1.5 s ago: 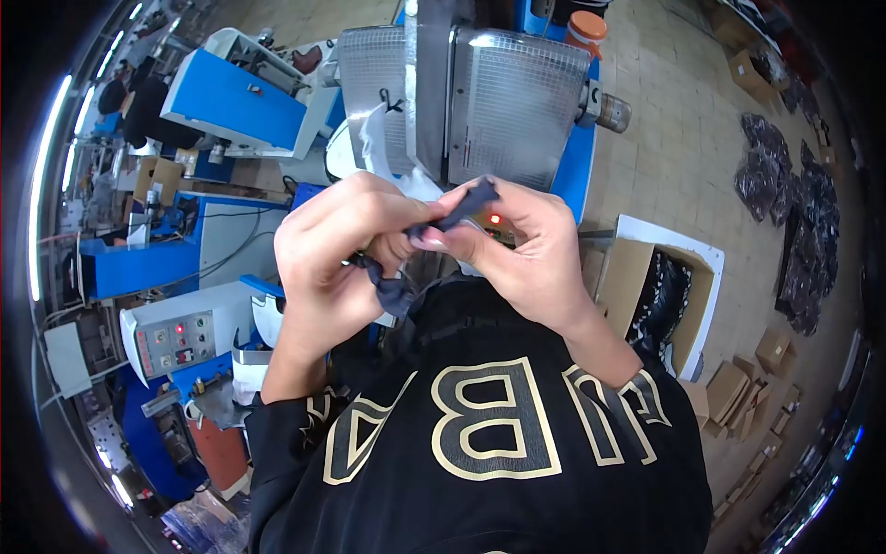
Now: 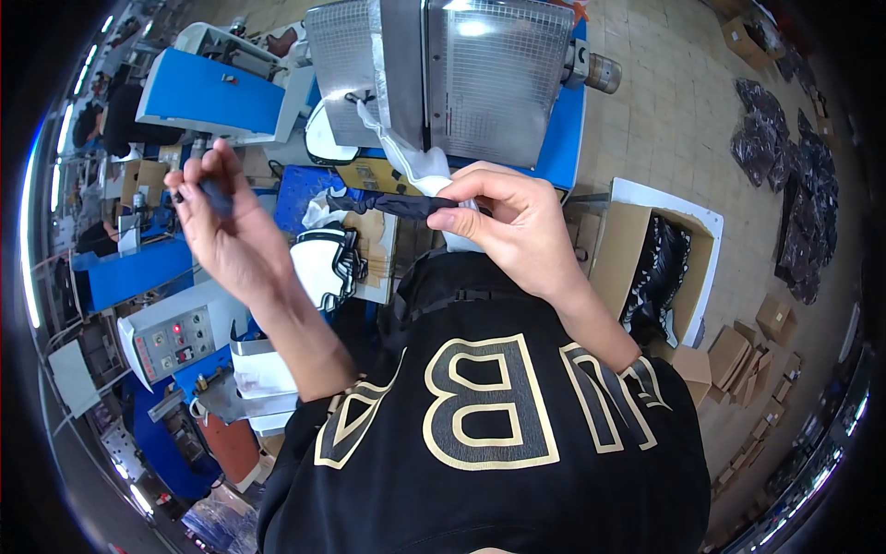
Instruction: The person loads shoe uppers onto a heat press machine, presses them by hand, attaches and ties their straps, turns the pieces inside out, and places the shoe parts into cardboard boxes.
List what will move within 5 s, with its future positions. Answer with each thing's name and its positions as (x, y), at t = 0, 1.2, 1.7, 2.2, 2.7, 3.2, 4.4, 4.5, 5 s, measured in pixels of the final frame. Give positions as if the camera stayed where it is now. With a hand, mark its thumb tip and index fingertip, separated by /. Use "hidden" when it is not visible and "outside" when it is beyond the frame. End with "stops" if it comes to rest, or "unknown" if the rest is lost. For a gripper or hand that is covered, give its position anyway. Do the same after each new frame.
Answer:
white fabric sheet: (419, 166) (417, 196) (424, 184) (454, 245) (487, 188) (491, 186) (519, 146) (528, 138) (515, 99)
black fabric strap: (401, 205) (458, 237) (497, 277) (476, 237) (456, 199) (469, 192) (487, 134) (482, 131) (486, 145)
black fabric strap: (215, 197) hidden hidden (408, 223) (433, 264) (421, 246) (441, 164) (448, 164) (437, 168)
left hand: (190, 186)/(189, 173) (450, 244)/(436, 212) (467, 246)/(451, 223) (455, 240)/(443, 241) (424, 176)/(464, 195) (442, 181)/(453, 192) (475, 160)/(483, 154) (472, 163)/(487, 159) (474, 165)/(476, 153)
right hand: (437, 221)/(435, 208) (469, 227)/(474, 169) (479, 208)/(494, 192) (477, 229)/(507, 215) (470, 212)/(499, 200) (527, 183)/(500, 194) (508, 180)/(497, 150) (505, 177)/(498, 148) (500, 165)/(514, 155)

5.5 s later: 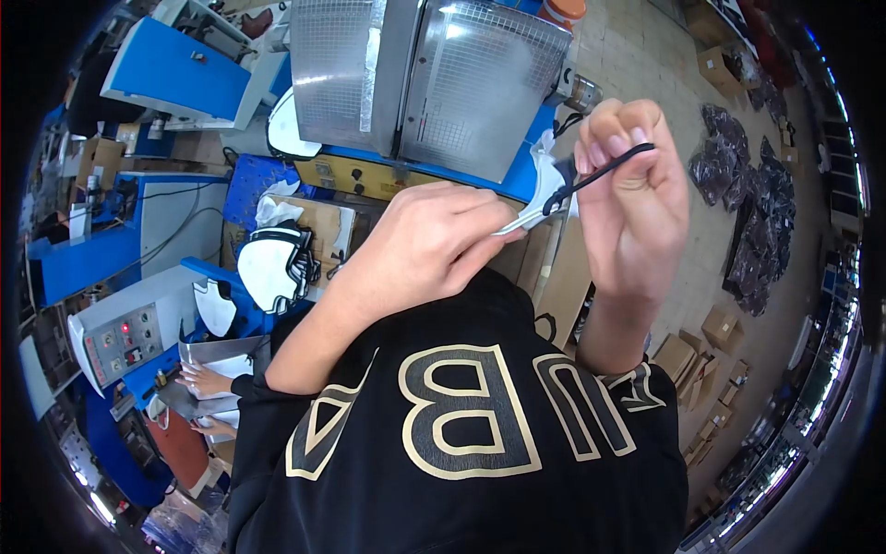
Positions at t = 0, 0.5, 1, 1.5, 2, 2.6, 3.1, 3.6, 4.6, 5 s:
white fabric sheet: (540, 191) (476, 251) (446, 231) (470, 216) (429, 200) (369, 82) (437, 58) (439, 60) (432, 54) (436, 48)
black fabric strap: (588, 177) (526, 198) (664, 168) (603, 150) (524, 184) (524, 55) (564, 34) hidden hidden hidden
left hand: (502, 241)/(503, 227) (474, 249)/(462, 238) (282, 244)/(295, 214) (349, 145)/(362, 152) (325, 169)/(320, 175) (277, 21)/(277, 28) outside outside outside outside
right hand: (647, 139)/(623, 141) (550, 196)/(534, 188) (686, 152)/(665, 136) (616, 128)/(594, 116) (539, 171)/(539, 174) (539, 44)/(540, 46) (559, 21)/(568, 25) (562, 17)/(572, 24) (578, 18)/(576, 31) (533, 131)/(545, 134)

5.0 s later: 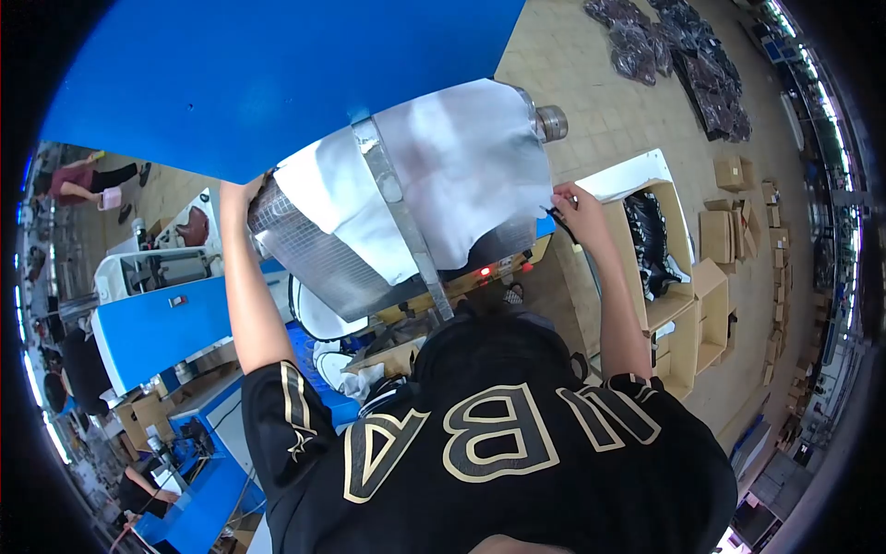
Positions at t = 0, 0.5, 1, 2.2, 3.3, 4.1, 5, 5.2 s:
white fabric sheet: (415, 180) (405, 181) (407, 182) (418, 183) (409, 202) (409, 196) (400, 196) (411, 194)
black fabric strap: hidden hidden hidden hidden hidden (494, 68) (506, 82) (481, 83)
left hand: (266, 157)/(265, 164) (264, 160)/(260, 164) (256, 166)/(254, 167) (371, 261)/(360, 261) (363, 294)/(360, 299) (362, 288)/(362, 298) (361, 287)/(364, 293) (361, 286)/(362, 290)
right hand: (547, 201)/(553, 192) (541, 227)/(537, 220) (535, 255)/(534, 250) (572, 234)/(565, 234) (536, 247)/(532, 245) (535, 226)/(532, 221) (496, 65)/(499, 72) (479, 76)/(483, 81)

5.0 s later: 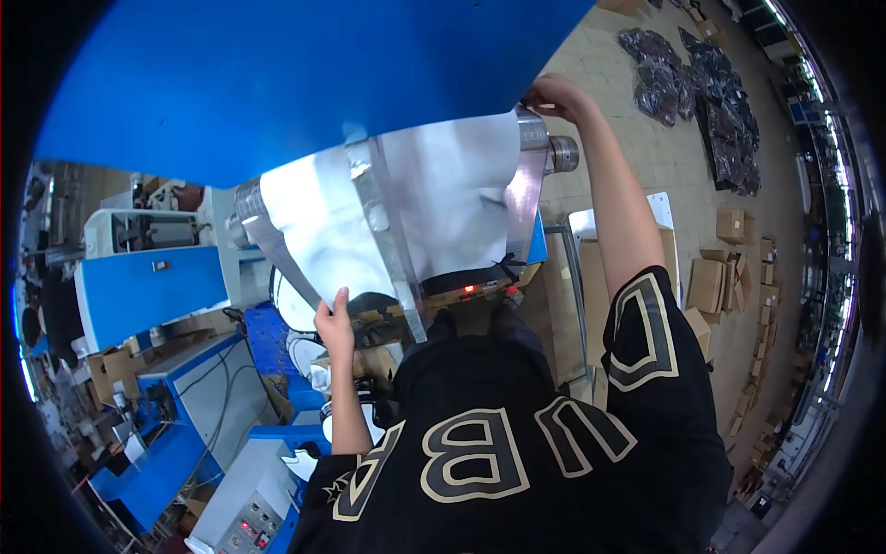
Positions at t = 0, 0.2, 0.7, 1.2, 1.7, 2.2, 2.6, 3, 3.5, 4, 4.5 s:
white fabric sheet: (395, 205) (407, 204) (412, 216) (405, 203) (383, 218) (390, 223) (392, 231) (389, 232) (385, 241) (383, 250) (384, 249)
black fabric strap: (525, 104) (499, 99) (495, 100) hidden hidden hidden hidden hidden hidden hidden hidden
left hand: (341, 290)/(343, 295) (341, 288)/(342, 291) (338, 289)/(340, 286) (335, 295)/(347, 303) (347, 304)/(367, 317) (348, 309)/(373, 298) (343, 308)/(369, 299) (344, 311)/(368, 305) (321, 319)/(316, 305) (331, 328)/(328, 318) (324, 335)/(326, 322)
right hand: (518, 86)/(519, 93) (498, 92)/(502, 98) (500, 96)/(503, 99) (542, 75)/(536, 74) (414, 359)/(413, 361) (361, 324)/(366, 316) (362, 337)/(362, 324) (365, 336)/(367, 328) (355, 322)/(357, 316) (335, 330)/(338, 319) (336, 323)/(338, 314)

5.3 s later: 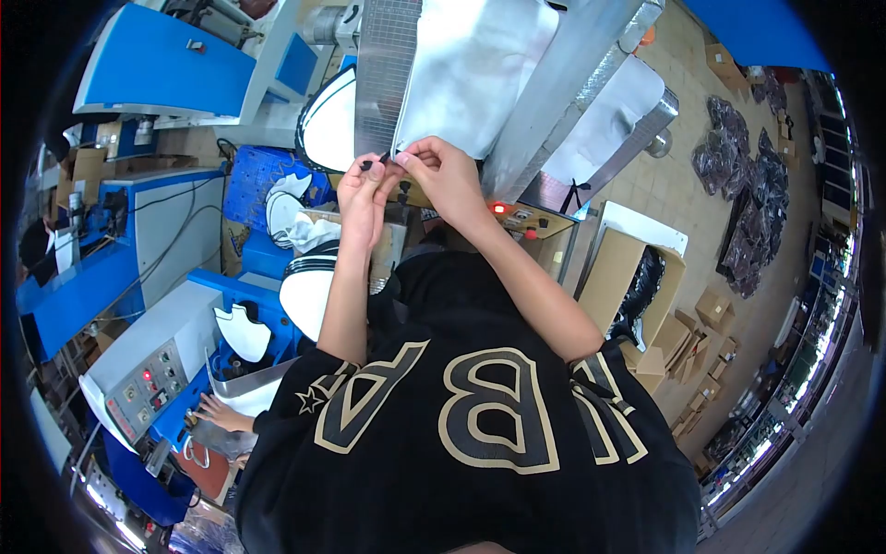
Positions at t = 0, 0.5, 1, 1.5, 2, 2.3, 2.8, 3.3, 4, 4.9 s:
black fabric strap: (379, 161) (391, 166) (369, 163) (379, 150) (398, 155) (399, 157) (384, 149) (402, 152) (381, 172) (386, 163)
left hand: (375, 161)/(382, 159) (375, 151)/(380, 146) (350, 150)/(375, 151) (343, 136)/(354, 132) (388, 154)/(393, 148) (399, 160)/(405, 154) (370, 144)/(380, 145) (392, 145)/(402, 145) (396, 177)/(396, 159) (385, 174)/(380, 160)
right hand: (404, 156)/(407, 155) (404, 180)/(401, 170) (393, 166)/(382, 156) (405, 160)/(397, 156) (406, 154)/(402, 149) (405, 156)/(402, 149) (399, 157)/(394, 145) (420, 156)/(426, 148) (395, 171)/(399, 161) (398, 167)/(385, 153)

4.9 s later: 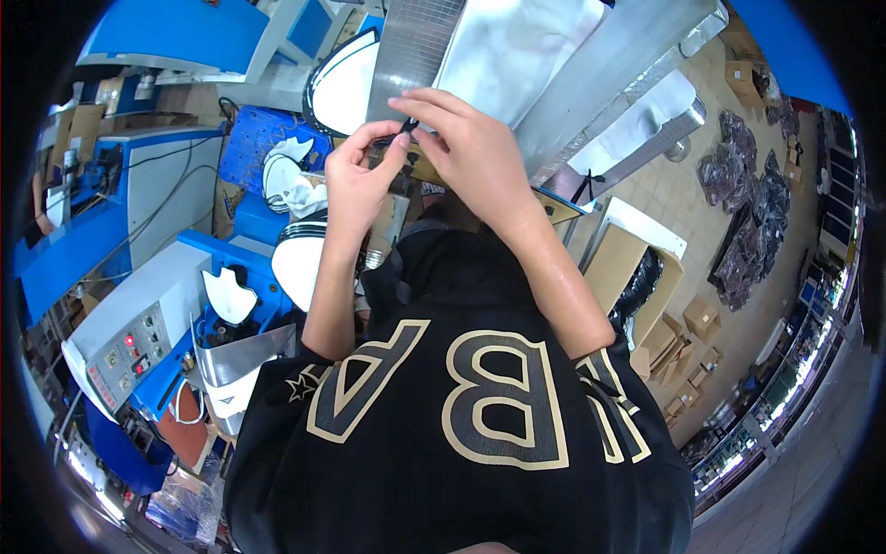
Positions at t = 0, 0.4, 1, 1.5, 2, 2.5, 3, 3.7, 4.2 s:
white fabric sheet: (543, 76) (546, 69) (548, 78) (575, 65) (563, 65) (540, 67) (538, 66) (536, 67) (586, 62)
black fabric strap: (408, 127) (409, 116) (422, 126) (414, 125) (381, 115) (385, 107) (385, 113) (384, 111) (398, 107)
left hand: (406, 140)/(401, 123) (396, 129)/(394, 120) (403, 127)/(402, 124) (369, 129)/(381, 121) (341, 130)/(348, 143) (362, 122)/(359, 117) (365, 124)/(360, 117) (361, 128)/(365, 119) (349, 19)/(347, 23)
right hand: (423, 132)/(411, 116) (418, 123)/(428, 112) (425, 132)/(434, 120) (420, 140)/(417, 105) (406, 172)/(387, 127) (478, 236)/(471, 219) (534, 236)/(528, 221) (533, 232)/(526, 215) (722, 119)/(715, 112)

